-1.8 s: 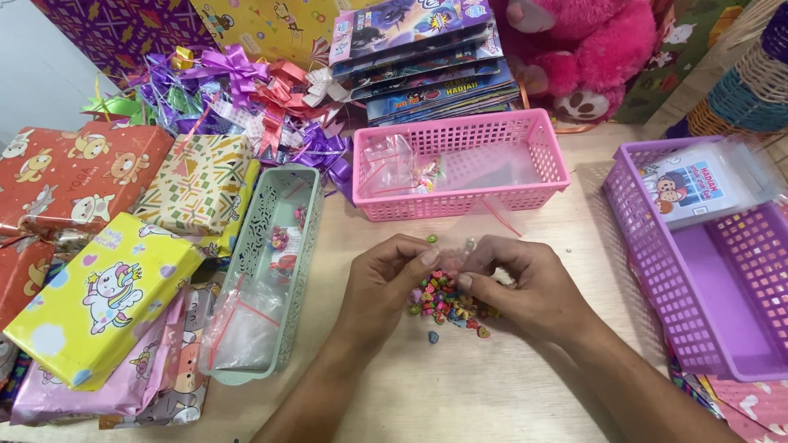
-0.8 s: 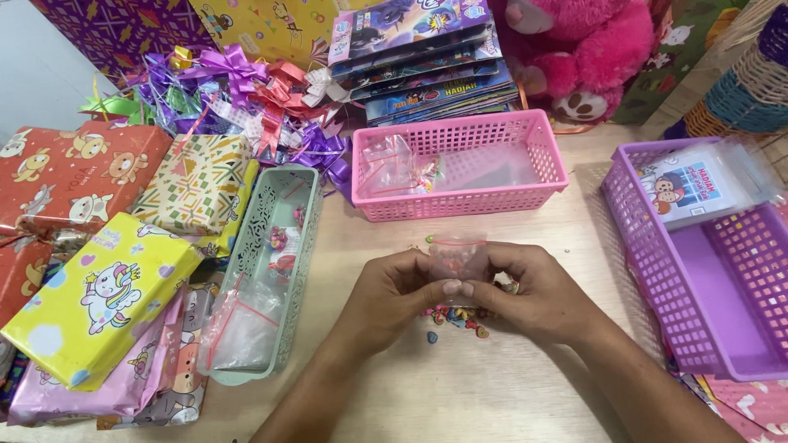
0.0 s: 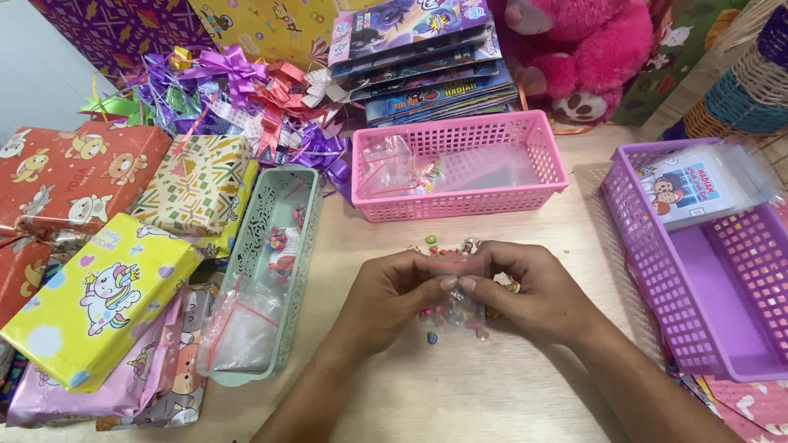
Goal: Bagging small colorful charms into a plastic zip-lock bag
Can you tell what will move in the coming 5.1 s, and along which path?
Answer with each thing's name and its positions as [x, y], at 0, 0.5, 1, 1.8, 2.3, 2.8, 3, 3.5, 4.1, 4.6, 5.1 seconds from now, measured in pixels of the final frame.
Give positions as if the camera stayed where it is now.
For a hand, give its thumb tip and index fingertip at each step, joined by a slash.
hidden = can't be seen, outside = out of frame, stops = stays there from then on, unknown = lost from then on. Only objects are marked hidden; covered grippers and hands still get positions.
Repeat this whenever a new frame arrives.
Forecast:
clear zip-lock bag with red seal: [457, 288] [456, 297] [457, 299] [456, 295] [454, 299] [454, 301] [454, 299] [455, 294] [436, 277] [265, 286] [256, 291]
left hand: [461, 282]/[461, 272] [455, 275]/[459, 274] [451, 278]/[453, 278] [450, 275]/[452, 275] [449, 276]/[451, 274] [454, 281]/[454, 281] [454, 276]/[454, 276] [453, 273]/[455, 267] [393, 306]/[392, 286] [364, 372]/[364, 365] [359, 377]/[361, 366]
right hand: [464, 285]/[469, 289] [467, 278]/[466, 288] [465, 285]/[464, 292] [474, 272]/[477, 282] [461, 285]/[467, 296] [461, 286]/[465, 298] [468, 281]/[472, 293] [470, 275]/[469, 282] [448, 270]/[441, 263] [257, 265]/[242, 277] [274, 230]/[258, 229]

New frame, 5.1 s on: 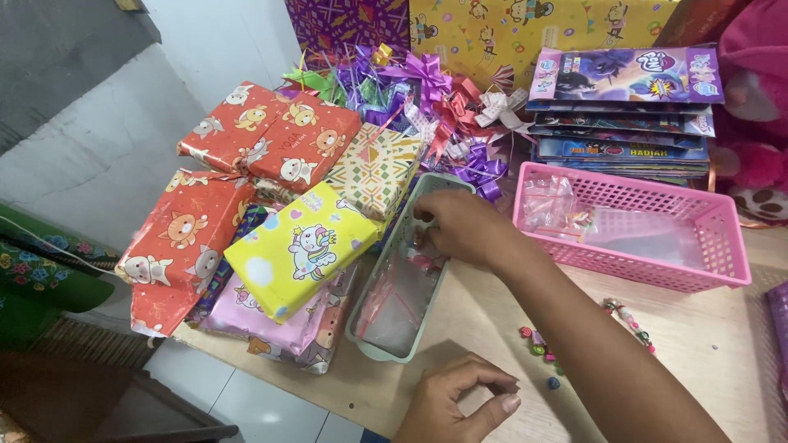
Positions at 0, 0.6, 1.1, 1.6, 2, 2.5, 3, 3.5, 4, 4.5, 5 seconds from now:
clear zip-lock bag for multicolored charms: [424, 234] [424, 231] [546, 280] [635, 283] [627, 292] [622, 306] [614, 330] [606, 355] [600, 350] [607, 347] [596, 348]
left hand: [514, 398]/[514, 389] [519, 394]/[518, 385] [547, 348]/[523, 321] [656, 293]/[643, 286] [659, 341]/[639, 276] [613, 341]/[613, 280] [624, 326]/[619, 327] [622, 348]/[614, 353] [624, 332]/[612, 315] [627, 333]/[609, 344] [602, 338]/[611, 338]
right hand: [439, 232]/[421, 226] [431, 248]/[409, 216] [549, 285]/[583, 286] [652, 321]/[659, 307] [651, 320]/[643, 309] [638, 353]/[640, 341] [631, 367]/[638, 356] [638, 353]/[624, 353] [617, 364]/[618, 365] [616, 350]/[624, 353] [610, 358]/[616, 357]

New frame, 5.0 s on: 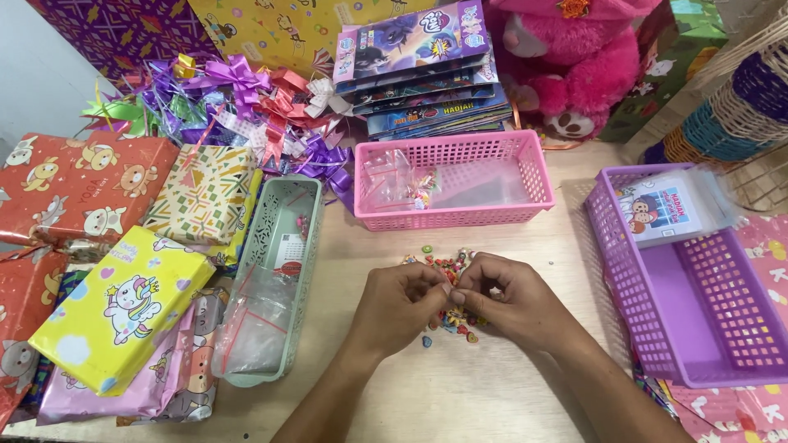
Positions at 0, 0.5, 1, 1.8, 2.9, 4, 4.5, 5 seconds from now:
left hand: [442, 292]/[451, 289] [444, 295]/[453, 293] [445, 299]/[451, 300] [455, 276]/[457, 289] [453, 287]/[450, 299] [444, 298]/[427, 310] [452, 304]/[437, 314] [465, 307]/[465, 268]
right hand: [454, 306]/[460, 303] [457, 306]/[462, 306] [459, 308]/[465, 316] [463, 286]/[465, 296] [462, 295]/[471, 302] [476, 301]/[484, 307] [480, 302]/[459, 285] [471, 288]/[471, 278]

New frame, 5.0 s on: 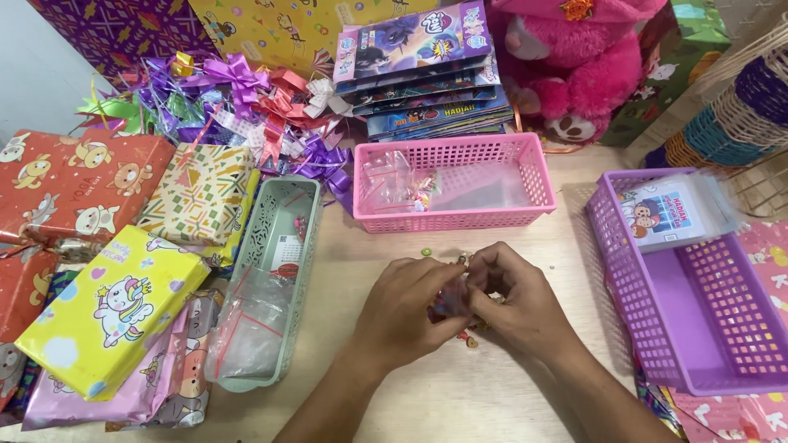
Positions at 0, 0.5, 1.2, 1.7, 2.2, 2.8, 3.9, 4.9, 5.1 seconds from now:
clear zip-lock bag for multicolored charms: [453, 297] [451, 290] [446, 281] [452, 281] [456, 278] [459, 276] [458, 269] [454, 290] [452, 301]
left hand: [465, 311]/[465, 272] [436, 305]/[455, 258] [437, 270]/[428, 251] [449, 285]/[442, 251] [448, 286]/[435, 245] [436, 297]/[439, 280] [453, 293]/[449, 280] [436, 273]/[434, 254] [440, 277]/[433, 252]

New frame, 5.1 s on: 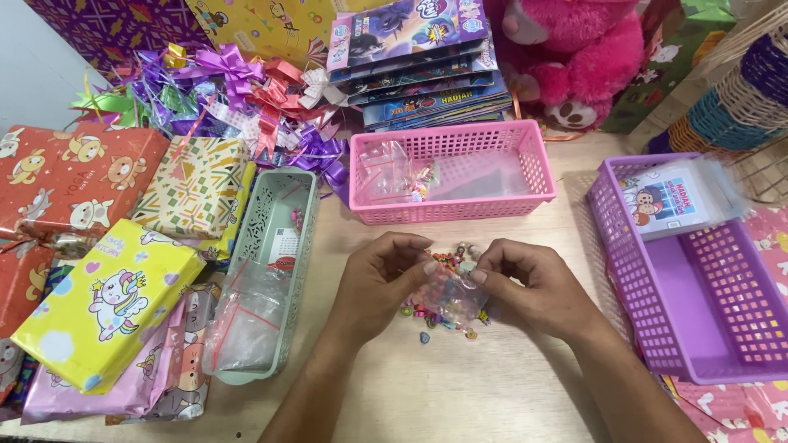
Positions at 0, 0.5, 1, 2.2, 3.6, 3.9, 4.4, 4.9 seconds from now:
clear zip-lock bag for multicolored charms: [451, 292] [454, 250] [445, 254] [454, 286] [451, 301] stops
left hand: [439, 267]/[432, 243] [448, 282]/[424, 221] [462, 293]/[456, 277] [455, 283]/[452, 282] [450, 283]/[452, 284] [455, 285]/[457, 286] [450, 280]/[451, 279] [458, 288]/[458, 286]
right hand: [476, 277]/[480, 283] [481, 261]/[480, 265] [456, 292]/[461, 286] [459, 292]/[463, 297] [462, 286]/[459, 293] [460, 290]/[459, 296] [470, 282]/[469, 289] [464, 287]/[464, 292]

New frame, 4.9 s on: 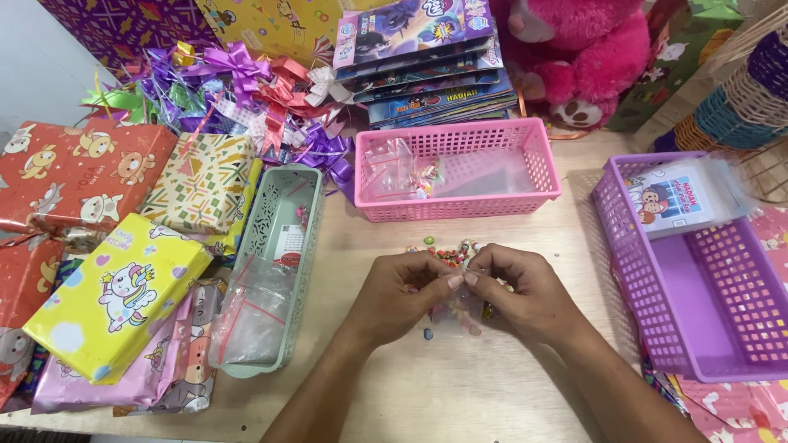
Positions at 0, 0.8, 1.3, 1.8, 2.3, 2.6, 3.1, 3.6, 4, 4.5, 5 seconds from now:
clear zip-lock bag for multicolored charms: [458, 302] [452, 299] [457, 286] [483, 245] [388, 251] [266, 245] [268, 273] stops
clear zip-lock bag with pink charms: [299, 207] [299, 207] [299, 207] [299, 207] [299, 207] [299, 207] [299, 207] [296, 210] [291, 202] [467, 238] [459, 245]
left hand: [462, 284]/[462, 282] [453, 275]/[454, 272] [450, 276]/[451, 275] [462, 293]/[458, 279] [460, 285]/[454, 288] [449, 280]/[449, 274] [423, 293]/[425, 298] [417, 292]/[415, 305] [439, 285]/[439, 292] [452, 277]/[450, 235] [457, 272]/[450, 249]
right hand: [468, 283]/[468, 288] [466, 285]/[464, 287] [474, 269]/[473, 273] [514, 230]/[512, 231] [409, 240]/[412, 226] [268, 226]/[271, 214] [295, 186]/[296, 181] [298, 192]/[288, 180] [296, 189]/[289, 180] [486, 227]/[485, 220] [465, 278]/[462, 259]

